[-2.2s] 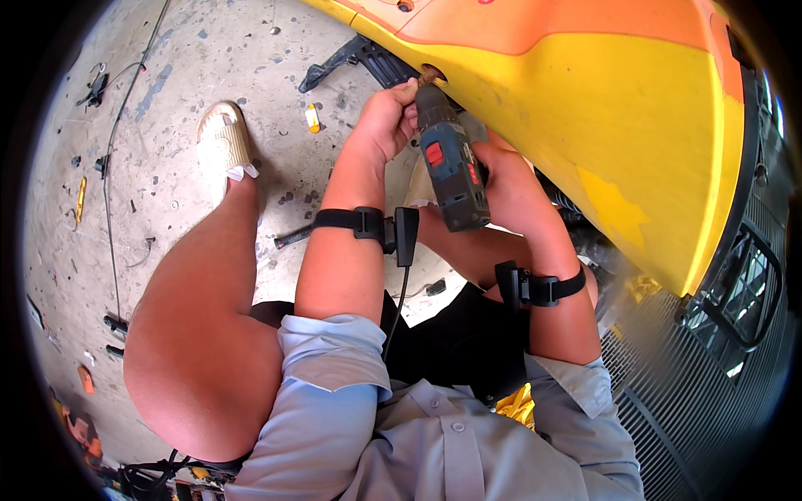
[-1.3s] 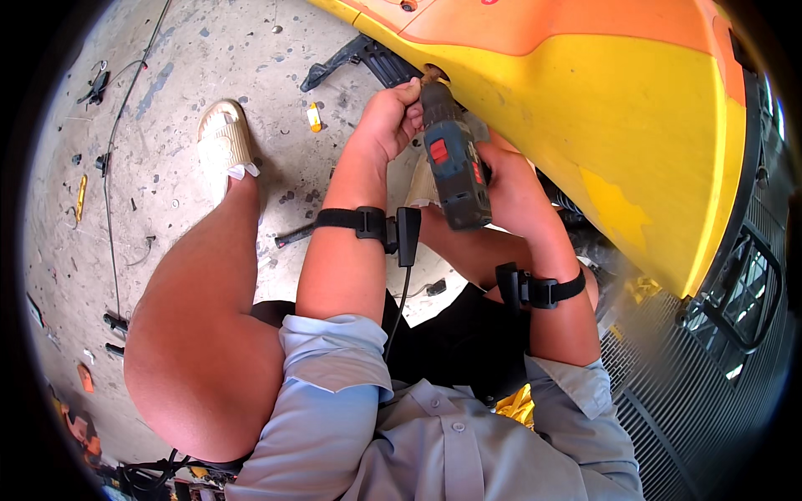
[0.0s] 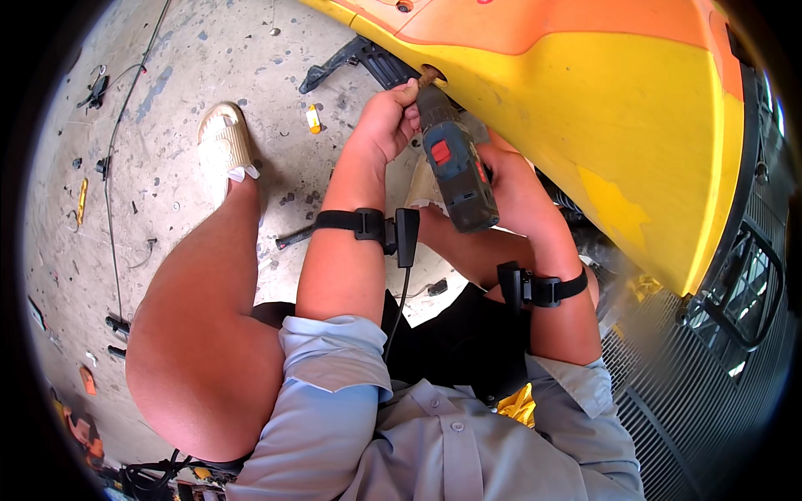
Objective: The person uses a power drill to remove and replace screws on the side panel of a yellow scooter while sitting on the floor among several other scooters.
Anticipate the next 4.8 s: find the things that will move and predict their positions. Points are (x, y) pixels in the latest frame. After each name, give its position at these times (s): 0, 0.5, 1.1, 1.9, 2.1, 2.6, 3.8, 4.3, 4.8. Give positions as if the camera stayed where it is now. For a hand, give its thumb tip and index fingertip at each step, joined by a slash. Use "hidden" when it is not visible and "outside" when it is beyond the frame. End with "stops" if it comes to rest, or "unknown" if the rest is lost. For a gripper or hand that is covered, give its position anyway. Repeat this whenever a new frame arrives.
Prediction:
blue-gray cordless drill: (457, 160) (462, 155) (454, 166) (484, 142) (498, 147) (495, 149) (489, 156) stops
rusty metal scooter part: (420, 86) (420, 82) (420, 85) (439, 138) stops
right hand: (453, 194)/(461, 170) (459, 186)/(467, 166) (463, 191)/(470, 168) (458, 187)/(460, 158) (466, 186)/(468, 165) stops

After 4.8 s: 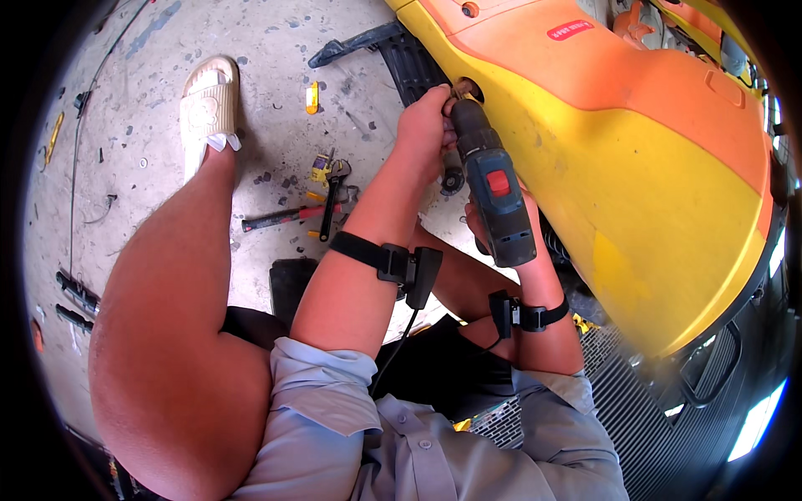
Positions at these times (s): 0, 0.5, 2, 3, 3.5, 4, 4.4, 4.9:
blue-gray cordless drill: (494, 184) (499, 178) (479, 173) (482, 178) (477, 177) (481, 176) stops
right hand: (471, 214)/(471, 192) (471, 211)/(473, 190) (444, 217)/(464, 188) (446, 217)/(463, 190) (445, 214)/(460, 188) (447, 215)/(463, 187) (446, 217)/(464, 187) (459, 209)/(467, 185)

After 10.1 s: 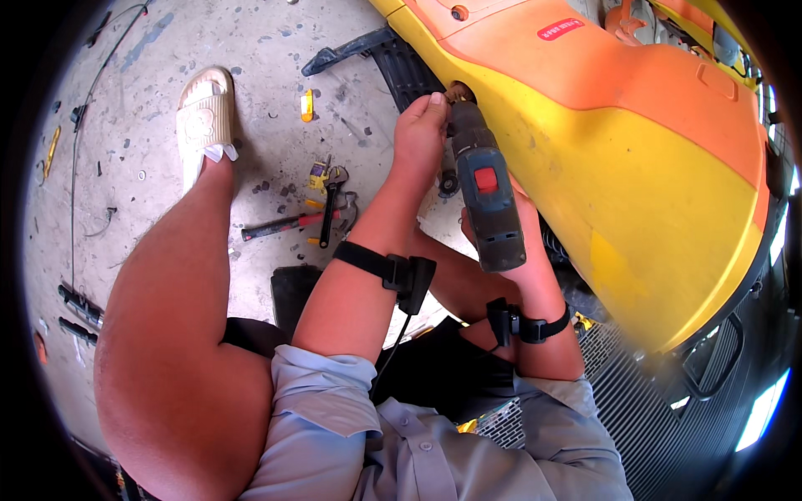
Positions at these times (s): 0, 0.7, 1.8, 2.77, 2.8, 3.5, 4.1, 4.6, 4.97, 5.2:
rusty metal scooter part: (447, 163) (446, 168) (447, 172) stops
right hand: (465, 213)/(470, 183) (458, 215)/(464, 192) (465, 220)/(470, 188) (458, 223)/(469, 203) (458, 221)/(469, 201) (468, 212)/(475, 189) (464, 216)/(473, 188) (450, 221)/(460, 196) (449, 232)/(464, 205) (459, 216)/(466, 189)

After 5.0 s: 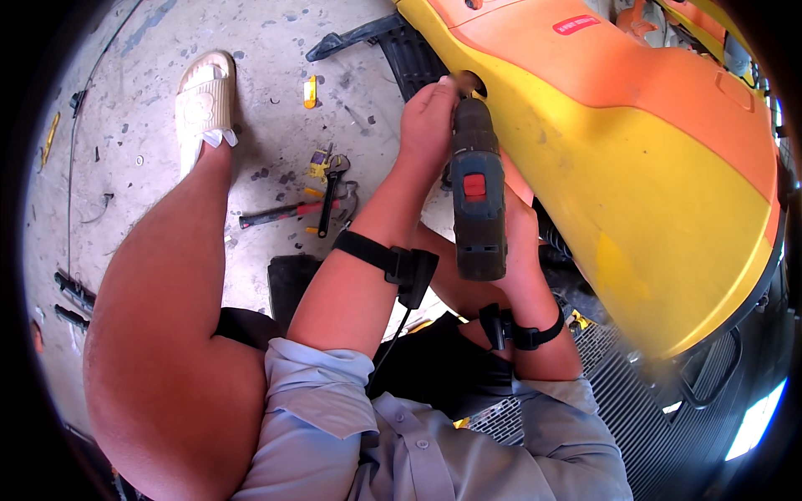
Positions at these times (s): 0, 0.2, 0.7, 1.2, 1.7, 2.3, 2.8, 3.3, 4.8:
blue-gray cordless drill: (476, 188) (482, 179) (494, 178) (490, 181) (492, 177) (482, 183) (486, 182) (487, 178) (492, 181)
right hand: (451, 226)/(468, 199) (462, 210)/(470, 183) (470, 209)/(477, 186) (471, 209)/(477, 181) (470, 212)/(478, 185) (464, 212)/(469, 186) (469, 211)/(476, 184) (473, 200)/(475, 180) (474, 205)/(478, 181)

